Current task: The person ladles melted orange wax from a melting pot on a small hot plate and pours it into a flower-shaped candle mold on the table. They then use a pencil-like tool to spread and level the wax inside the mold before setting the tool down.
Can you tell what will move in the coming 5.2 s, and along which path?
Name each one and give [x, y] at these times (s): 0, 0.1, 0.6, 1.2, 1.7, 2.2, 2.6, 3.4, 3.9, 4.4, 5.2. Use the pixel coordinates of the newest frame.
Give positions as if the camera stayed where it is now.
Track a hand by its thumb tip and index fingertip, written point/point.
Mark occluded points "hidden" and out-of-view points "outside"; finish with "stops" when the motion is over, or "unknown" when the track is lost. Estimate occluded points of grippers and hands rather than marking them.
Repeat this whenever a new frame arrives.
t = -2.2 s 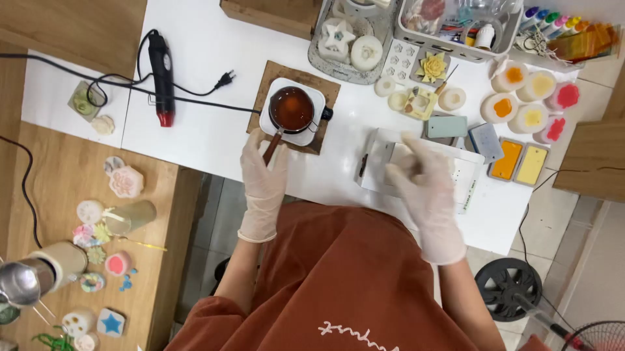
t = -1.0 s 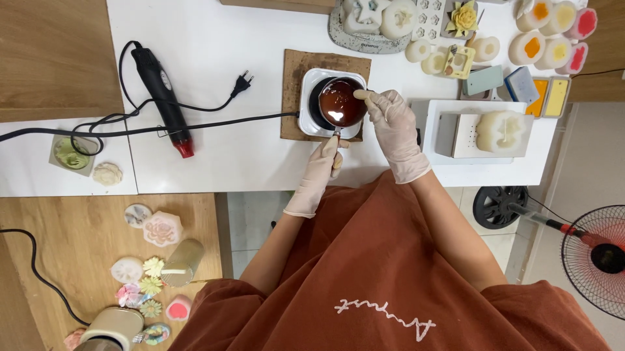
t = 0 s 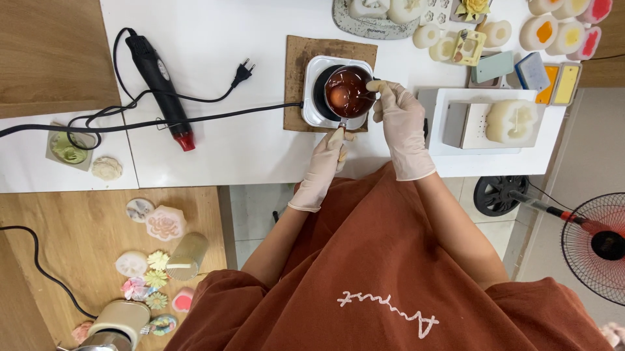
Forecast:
small metal ladle spoon: [353, 97] [357, 87] [365, 94] [359, 91] [368, 86] [364, 86] [357, 95] [368, 90] [367, 90] [368, 89] [364, 93]
right hand: [382, 87]/[369, 89] [377, 95]/[368, 86] [382, 89]/[372, 88] [383, 91]/[371, 88] [380, 87]/[372, 83] [382, 86]/[376, 85] [366, 105]/[361, 99] [379, 91]/[372, 94] [378, 86]/[367, 88] [379, 86]/[369, 83] [377, 89]/[366, 93]

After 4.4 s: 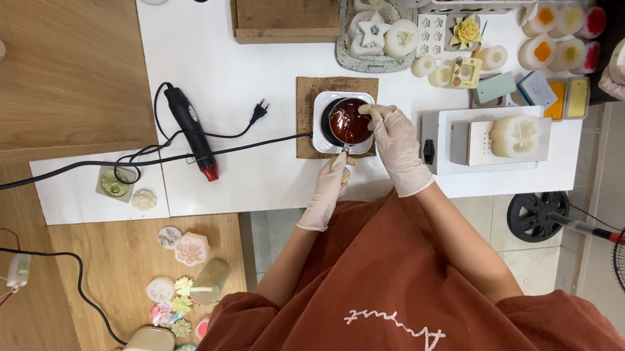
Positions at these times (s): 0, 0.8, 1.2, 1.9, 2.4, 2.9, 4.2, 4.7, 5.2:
small steel melting pot with wooden handle: [351, 121] [350, 123] [349, 123] [349, 122] [351, 121] [349, 124] [429, 157] [472, 166] [505, 166]
small metal ladle spoon: [359, 116] [358, 120] [356, 123] [358, 115] [362, 119] [361, 123] [440, 155] [512, 179] [558, 162]
left hand: [343, 155]/[353, 165] [342, 156]/[352, 166] [342, 156]/[352, 167] [341, 155]/[352, 166] [343, 156]/[353, 165] [343, 158]/[352, 171] [415, 193]/[423, 210] [461, 208]/[466, 224] [491, 209]/[490, 225]
right hand: [372, 112]/[363, 111] [373, 115]/[363, 119] [369, 118]/[360, 121] [373, 115]/[367, 117] [374, 115]/[368, 119] [375, 119]/[369, 121] [454, 154]/[445, 147] [542, 176]/[532, 172] [617, 155]/[598, 156]

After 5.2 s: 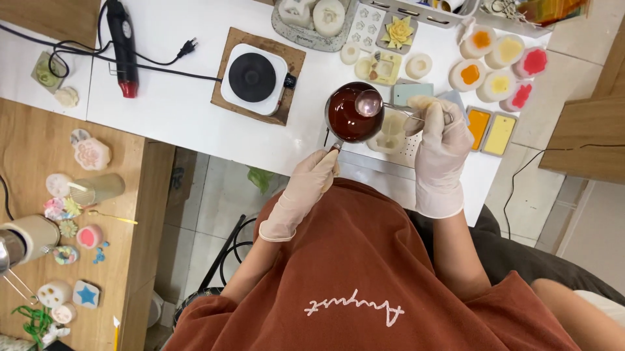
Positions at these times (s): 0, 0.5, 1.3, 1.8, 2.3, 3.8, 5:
small steel melting pot with wooden handle: [353, 112] [354, 103] [358, 95] [358, 97] [352, 94] [341, 84] [354, 95]
left hand: [336, 154]/[336, 172] [334, 144]/[332, 163] [334, 137]/[329, 154] [332, 136]/[327, 153] [326, 133]/[323, 149] [317, 123]/[315, 142] [328, 136]/[323, 148]
right hand: [434, 105]/[418, 105] [423, 102]/[409, 102] [421, 100]/[405, 102] [425, 99]/[409, 102] [432, 103]/[416, 104] [411, 125]/[408, 123] [411, 104]/[395, 105]

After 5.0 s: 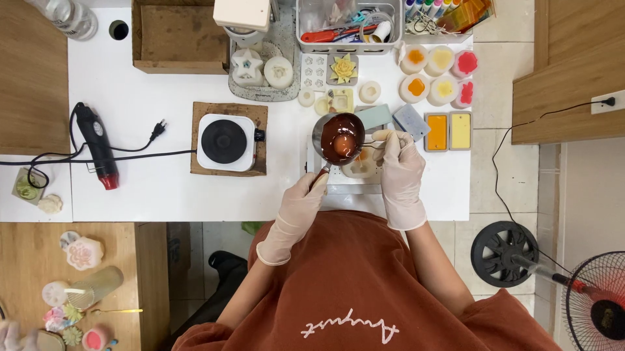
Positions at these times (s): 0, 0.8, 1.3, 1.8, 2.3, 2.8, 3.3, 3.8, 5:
small steel melting pot with wooden handle: [339, 138] [334, 137] [333, 138] [339, 145] [340, 151] [351, 147] [350, 146] [337, 139] [344, 135]
small metal ladle spoon: [357, 145] [376, 149] [378, 153] [385, 158] [376, 148] [368, 149] [374, 147] [386, 151] [372, 135]
left hand: [325, 180]/[324, 192] [323, 177]/[322, 190] [323, 177]/[323, 192] [332, 185]/[333, 201] [337, 190]/[342, 204] [346, 188]/[348, 201] [343, 186]/[345, 202] [330, 177]/[332, 194] [337, 175]/[337, 191]
right hand: [392, 134]/[378, 138] [419, 138]/[404, 143] [408, 153]/[399, 153] [413, 158]/[405, 157] [416, 137]/[402, 140] [396, 135]/[386, 138] [413, 130]/[401, 135] [427, 137]/[413, 142] [406, 131]/[395, 131]

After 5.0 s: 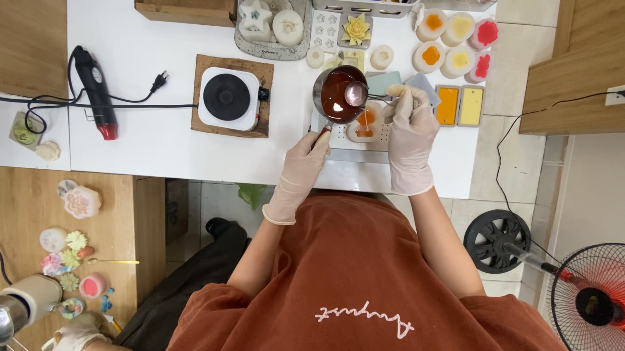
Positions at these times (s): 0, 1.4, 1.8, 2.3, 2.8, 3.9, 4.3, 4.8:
small metal ladle spoon: [368, 96] [383, 113] [383, 111] [384, 112] [362, 92] [381, 108] stops
right hand: [404, 92]/[393, 93] [426, 104]/[413, 107] [411, 111]/[405, 111] [417, 112]/[408, 113] [386, 89]/[383, 88] [429, 97]/[413, 102] [419, 106]/[407, 108] [406, 115]/[401, 118]

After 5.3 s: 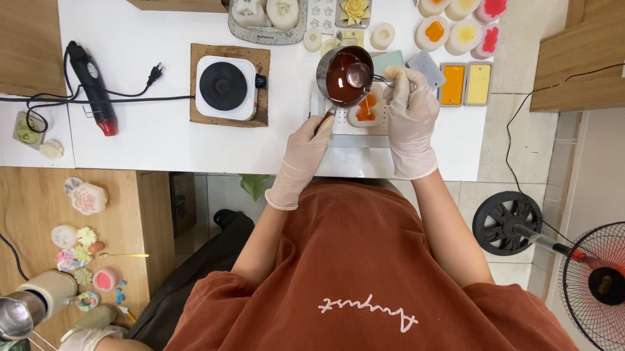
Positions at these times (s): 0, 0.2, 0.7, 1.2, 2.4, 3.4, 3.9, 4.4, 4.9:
small metal ladle spoon: [371, 77] [368, 81] [369, 85] [378, 90] [386, 103] [369, 87] [375, 87] [387, 99] [387, 99]
right hand: [400, 76]/[393, 74] [392, 76]/[387, 75] [411, 71]/[399, 76] [425, 75]/[411, 82] [412, 105]/[405, 105] [404, 73]/[392, 79] [422, 72]/[406, 78] [436, 87]/[420, 92] [422, 94]/[410, 96]

